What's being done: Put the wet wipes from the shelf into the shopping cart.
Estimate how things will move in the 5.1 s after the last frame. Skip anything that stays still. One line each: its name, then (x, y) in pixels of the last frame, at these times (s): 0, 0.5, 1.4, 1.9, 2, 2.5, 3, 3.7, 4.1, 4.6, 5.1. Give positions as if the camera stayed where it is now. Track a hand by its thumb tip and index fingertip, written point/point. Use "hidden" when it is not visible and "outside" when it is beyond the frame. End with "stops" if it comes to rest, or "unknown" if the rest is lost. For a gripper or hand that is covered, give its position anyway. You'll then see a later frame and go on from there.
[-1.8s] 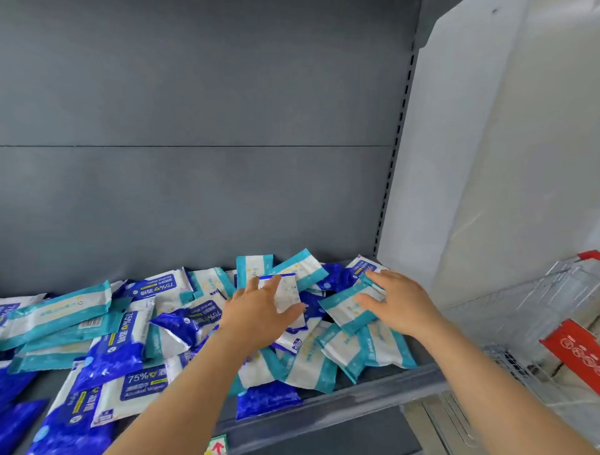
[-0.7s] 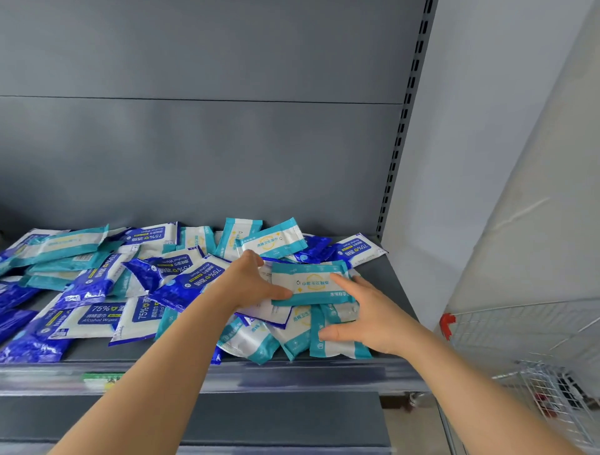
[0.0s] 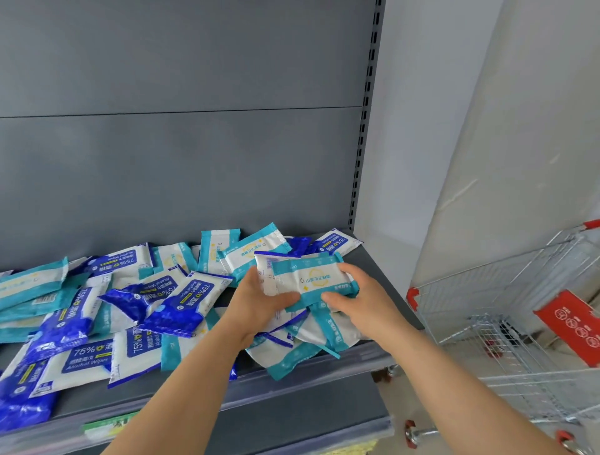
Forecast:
bunch of mostly teal wet wipe packs: (305, 298) (298, 287) (369, 238) (534, 264) (539, 270) (486, 299) (452, 343) (452, 360) stops
left hand: (301, 289)/(279, 274) (293, 284)/(281, 258) (358, 235)/(341, 213) (514, 257)/(491, 244) (520, 264)/(496, 253) (477, 296)/(465, 289) (445, 342)/(430, 339) (455, 309)/(448, 305) (473, 268)/(456, 258) (402, 275)/(376, 254) (281, 255)/(260, 239)
right hand: (324, 293)/(333, 264) (318, 282)/(328, 252) (389, 239)/(403, 205) (544, 263)/(547, 236) (549, 270)/(549, 245) (492, 300)/(492, 286) (460, 341)/(456, 331) (468, 312)/(458, 304) (478, 263)/(466, 251) (423, 262)/(403, 244) (319, 271)/(312, 242)

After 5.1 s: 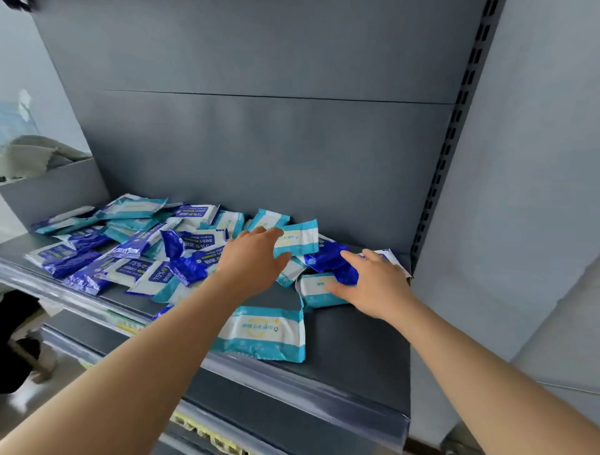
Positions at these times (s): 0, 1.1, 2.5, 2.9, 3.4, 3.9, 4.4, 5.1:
bunch of teal and blue wet wipe packs: (309, 253) (308, 243) (316, 268) (335, 251) (535, 306) outside outside outside
left hand: (289, 250)/(281, 228) (297, 223)/(287, 217) (310, 253)/(304, 244) (327, 235)/(320, 223) (523, 283)/(486, 257) outside outside/(543, 439) outside/(499, 453)
right hand: (324, 282)/(341, 251) (332, 250)/(370, 238) (350, 270)/(360, 270) (368, 249)/(377, 244) outside outside outside outside

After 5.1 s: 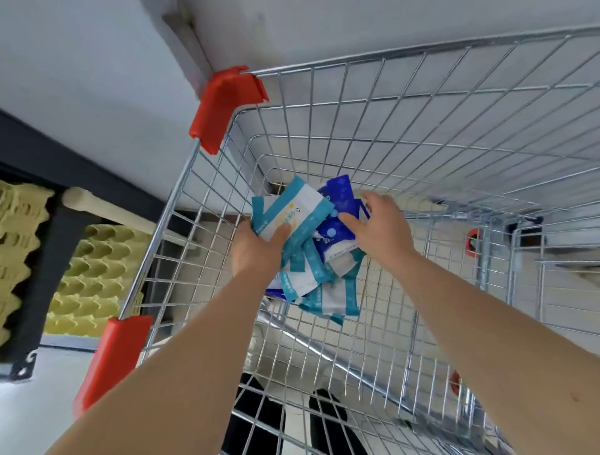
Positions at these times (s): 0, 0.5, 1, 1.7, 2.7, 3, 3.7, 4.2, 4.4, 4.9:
bunch of teal and blue wet wipe packs: (307, 235) (286, 279) stops
left hand: (285, 223)/(262, 221) (104, 223)/(119, 181) unknown
right hand: (339, 212)/(356, 199) (208, 174)/(236, 83) unknown

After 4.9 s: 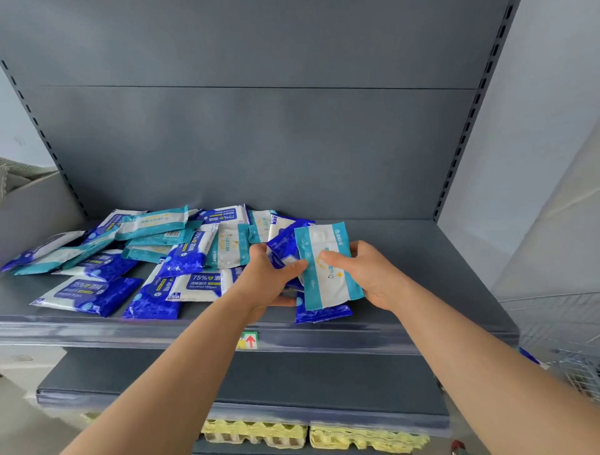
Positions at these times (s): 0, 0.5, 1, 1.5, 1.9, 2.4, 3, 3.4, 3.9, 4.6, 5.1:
stack of blue wipe packs with teal top pack: (314, 267) (482, 238) outside (571, 332) (522, 353) (520, 355) (528, 362) stops
bunch of blue-white and teal wipe packs: (211, 258) (211, 258) (211, 258) (211, 258) (211, 258) (211, 258) (211, 258) (211, 258) (211, 258) (232, 255) (229, 257)
left hand: (307, 258)/(283, 249) (478, 232)/(444, 217) outside/(596, 273) (573, 328)/(543, 316) (522, 350)/(501, 343) (516, 351)/(497, 347) (577, 281)/(550, 271) (534, 271)/(496, 254) (313, 269)/(291, 258) (216, 248)/(190, 246) (211, 240)/(185, 240)
right hand: (319, 252)/(332, 251) (494, 222)/(505, 220) outside (585, 327)/(586, 321) (529, 343)/(531, 340) (530, 347)/(528, 339) (584, 283)/(565, 267) (550, 261)/(519, 230) (364, 241)/(348, 219) (264, 231)/(267, 220) (259, 243)/(261, 236)

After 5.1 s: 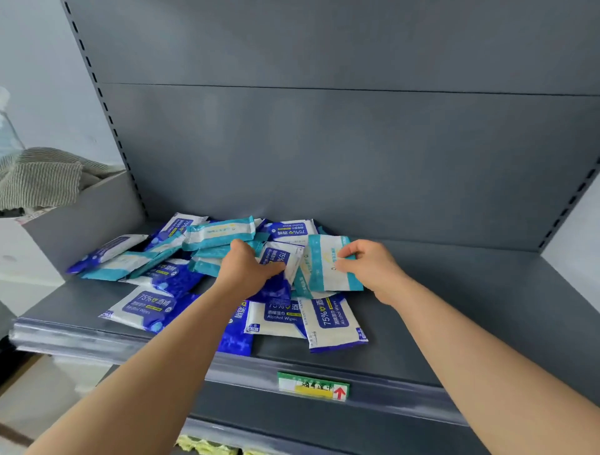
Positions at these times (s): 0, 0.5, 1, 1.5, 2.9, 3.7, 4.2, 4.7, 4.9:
bunch of blue-white and teal wipe packs: (305, 281) (308, 291) (304, 299) (349, 295) (382, 282) (494, 292) outside outside outside
left hand: (284, 260)/(255, 256) (288, 286)/(260, 286) (294, 298)/(264, 279) (340, 287)/(307, 248) (373, 265)/(363, 260) (498, 275)/(468, 260) outside outside outside
right hand: (335, 267)/(339, 258) (331, 291)/(340, 263) (319, 305)/(338, 263) (371, 292)/(390, 246) (396, 275)/(418, 236) (508, 286)/(536, 245) outside outside outside

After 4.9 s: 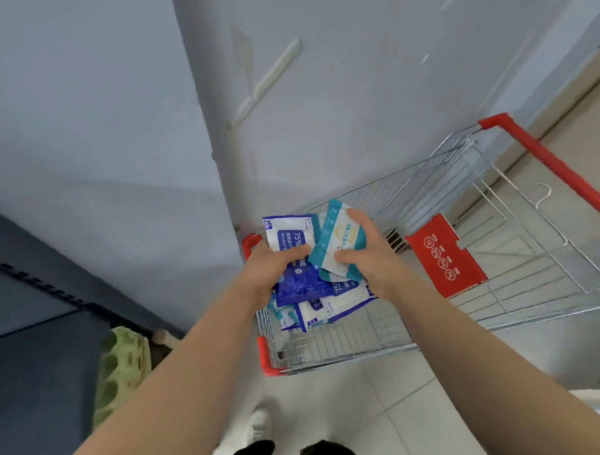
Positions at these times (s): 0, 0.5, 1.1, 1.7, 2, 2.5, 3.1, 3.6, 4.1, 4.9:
bunch of blue-white and teal wipe packs: (317, 265) (310, 311) (311, 333) (317, 337) (317, 337) hidden hidden hidden hidden hidden
left hand: (309, 247)/(302, 243) (300, 304)/(291, 304) (296, 328)/(291, 329) (265, 291)/(254, 290) (47, 345)/(26, 317) unknown
right hand: (333, 260)/(342, 214) (320, 306)/(319, 278) (328, 329)/(315, 319) (284, 287)/(271, 276) (111, 292)/(79, 257) unknown

